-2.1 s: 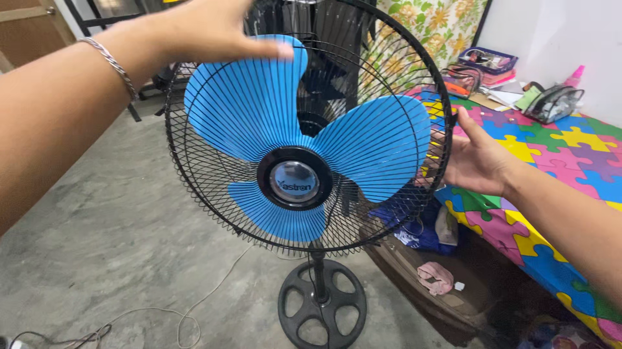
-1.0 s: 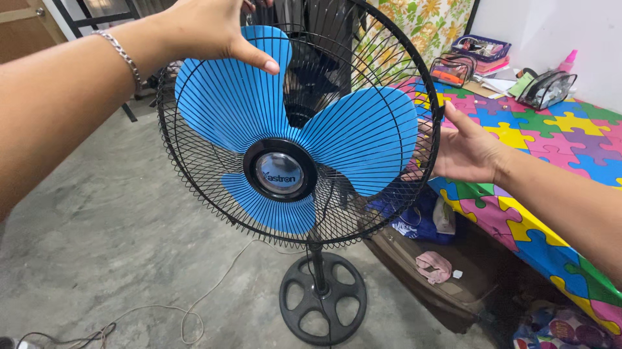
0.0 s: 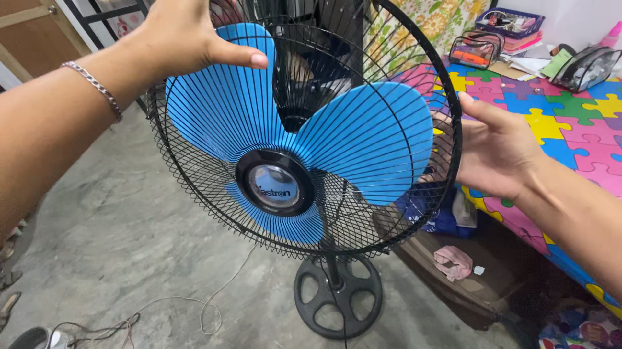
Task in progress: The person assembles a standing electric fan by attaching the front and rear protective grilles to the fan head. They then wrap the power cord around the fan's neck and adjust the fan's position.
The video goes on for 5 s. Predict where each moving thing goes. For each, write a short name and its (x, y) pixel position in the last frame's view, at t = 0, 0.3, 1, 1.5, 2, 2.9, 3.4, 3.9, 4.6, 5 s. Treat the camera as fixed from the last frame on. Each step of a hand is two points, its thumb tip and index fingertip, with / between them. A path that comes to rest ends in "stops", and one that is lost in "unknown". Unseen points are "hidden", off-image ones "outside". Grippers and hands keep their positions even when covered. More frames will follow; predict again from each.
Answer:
black standing fan with blue blades: (289, 163) (286, 160) (302, 159) (312, 166) (308, 163) (285, 167) (273, 169) (252, 178) (239, 182) (234, 186)
left hand: (257, 67)/(228, 1) (266, 62)/outside (108, 54)/(131, 73) (147, 116)/(168, 117) (142, 134)/(148, 120) (132, 134)/(133, 132) (135, 132)/(134, 129) (148, 124)/(145, 118) (159, 125)/(162, 116) (162, 133)/(169, 126)
right hand: (465, 92)/(409, 116) (464, 96)/(412, 119) (473, 124)/(468, 123) (478, 121)/(468, 111) (476, 133)/(474, 129) outside unknown

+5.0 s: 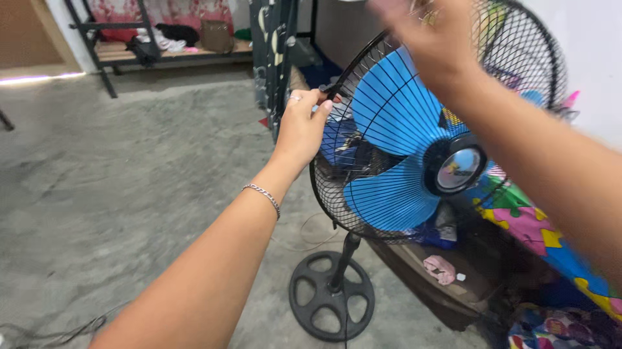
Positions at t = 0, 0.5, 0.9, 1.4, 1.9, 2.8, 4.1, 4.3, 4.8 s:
black standing fan with blue blades: (428, 155) (420, 146) (395, 141) (358, 119) (332, 96) (320, 93) (325, 88) stops
left hand: (328, 104)/(329, 100) (325, 109)/(333, 109) (324, 112)/(335, 110) (320, 107)/(332, 105) (317, 100)/(332, 104) (314, 102)/(327, 101) (309, 88)/(324, 96) (305, 87)/(320, 95) (306, 94)/(318, 103)
right hand: (389, 23)/(393, 8) (460, 111)/(495, 101) (473, 112)/(504, 99) (452, 131)/(473, 123) (311, 111)/(325, 113) (306, 90)/(316, 105) (316, 99)/(327, 120) (310, 99)/(323, 118) (308, 105)/(322, 123)

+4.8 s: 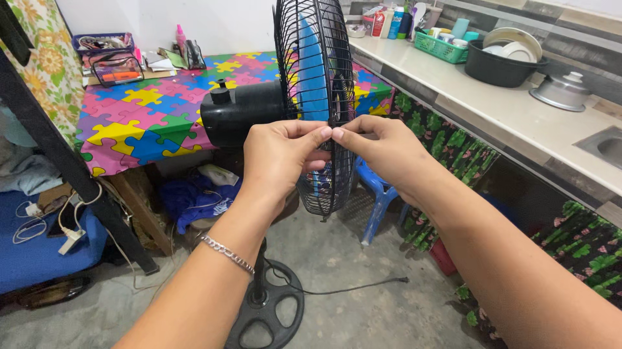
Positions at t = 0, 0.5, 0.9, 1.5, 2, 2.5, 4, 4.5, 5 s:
black standing fan with blue blades: (299, 118) (297, 114) (290, 118) (294, 117) (282, 120) (291, 119) stops
left hand: (326, 129)/(326, 129) (315, 131)/(314, 128) (239, 25)/(215, 27) outside outside/(291, 18) (183, 41)/(193, 58) (374, 99)/(371, 98) (343, 53)/(346, 53) (342, 49)/(337, 47)
right hand: (336, 134)/(338, 140) (340, 137)/(338, 129) (398, 70)/(390, 75) (338, 54)/(303, 82) (330, 59)/(327, 57) (379, 208)/(368, 203) (447, 122)/(435, 123) (361, 51)/(353, 54) (318, 33)/(307, 42)

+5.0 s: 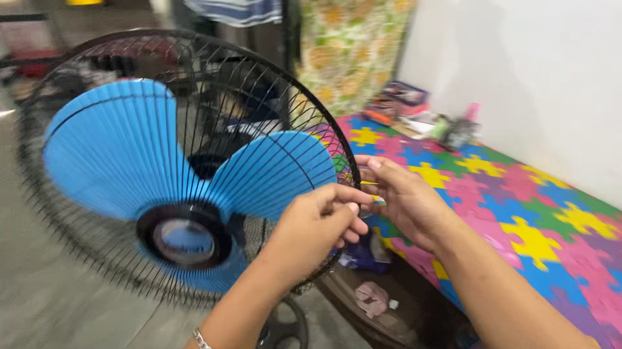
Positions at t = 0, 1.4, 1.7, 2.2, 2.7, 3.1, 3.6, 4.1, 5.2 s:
black standing fan with blue blades: (194, 213) (204, 206) (218, 197) (224, 194) (224, 196) (232, 198) (243, 206) stops
left hand: (355, 210)/(370, 205) (350, 194)/(322, 196) (344, 183)/(318, 190) (338, 177)/(314, 190) (338, 178)/(318, 190) (337, 178)/(319, 186) (337, 181)/(315, 178) (283, 206)/(182, 260) outside
right hand: (376, 162)/(357, 162) (342, 181)/(326, 175) (341, 175)/(324, 168) (338, 167)/(325, 175) (336, 169)/(323, 175) (344, 167)/(328, 169) (347, 149)/(326, 142) (392, 156)/(351, 113) (377, 161)/(363, 167)

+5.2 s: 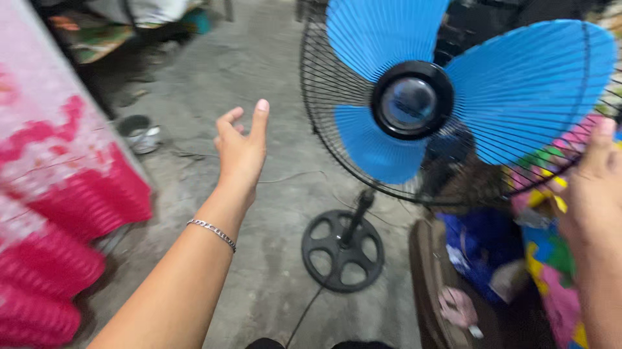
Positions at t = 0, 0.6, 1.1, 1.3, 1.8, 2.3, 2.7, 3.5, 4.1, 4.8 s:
black standing fan with blue blades: (413, 105) (413, 105) (413, 105) (413, 105) (412, 117) (417, 105) (416, 105) (402, 95) (409, 96) (417, 100)
left hand: (262, 106)/(235, 112) (261, 127)/(264, 128) (331, 179)/(336, 182) (348, 193)/(353, 190) (347, 187)/(347, 180) (345, 188)/(345, 181) (342, 189)/(344, 179) (340, 183)/(347, 182) (342, 185)/(346, 184) (349, 186)/(348, 184)
right hand: (601, 131)/(568, 138) (482, 234)/(469, 234) (435, 228)/(407, 218) (441, 221)/(420, 213) (435, 216)/(424, 217) (438, 215)/(426, 217) (437, 216)/(436, 223) (431, 228)/(429, 221) (450, 222)/(429, 228) (452, 223)/(448, 229)

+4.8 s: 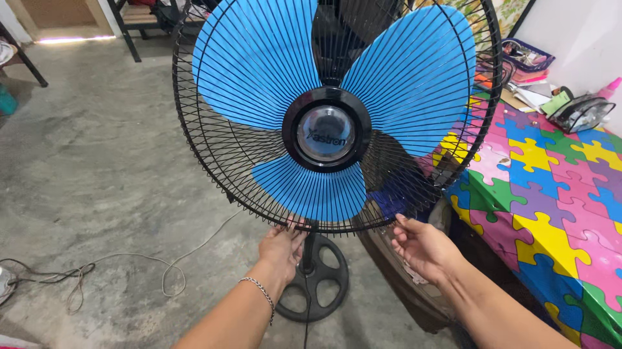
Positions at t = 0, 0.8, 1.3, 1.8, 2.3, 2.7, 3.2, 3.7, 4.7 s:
black standing fan with blue blades: (328, 124) (328, 134) (328, 134) (328, 134) (328, 134) (310, 123) (321, 128) (316, 124) (313, 121)
left hand: (292, 226)/(290, 223) (235, 234)/(239, 228) (182, 249)/(185, 235) (170, 163)/(180, 154) (212, 158)/(215, 151) (205, 155)/(206, 151) (195, 153)/(200, 149) (192, 151)/(195, 148) (189, 152)/(190, 150)
right hand: (401, 217)/(401, 224) (399, 210)/(389, 216) (402, 238)/(389, 236) (352, 266)/(348, 257) (302, 256)/(300, 250) (258, 220)/(236, 214) (240, 205)/(226, 193) (234, 202)/(223, 192) (234, 204)/(228, 196)

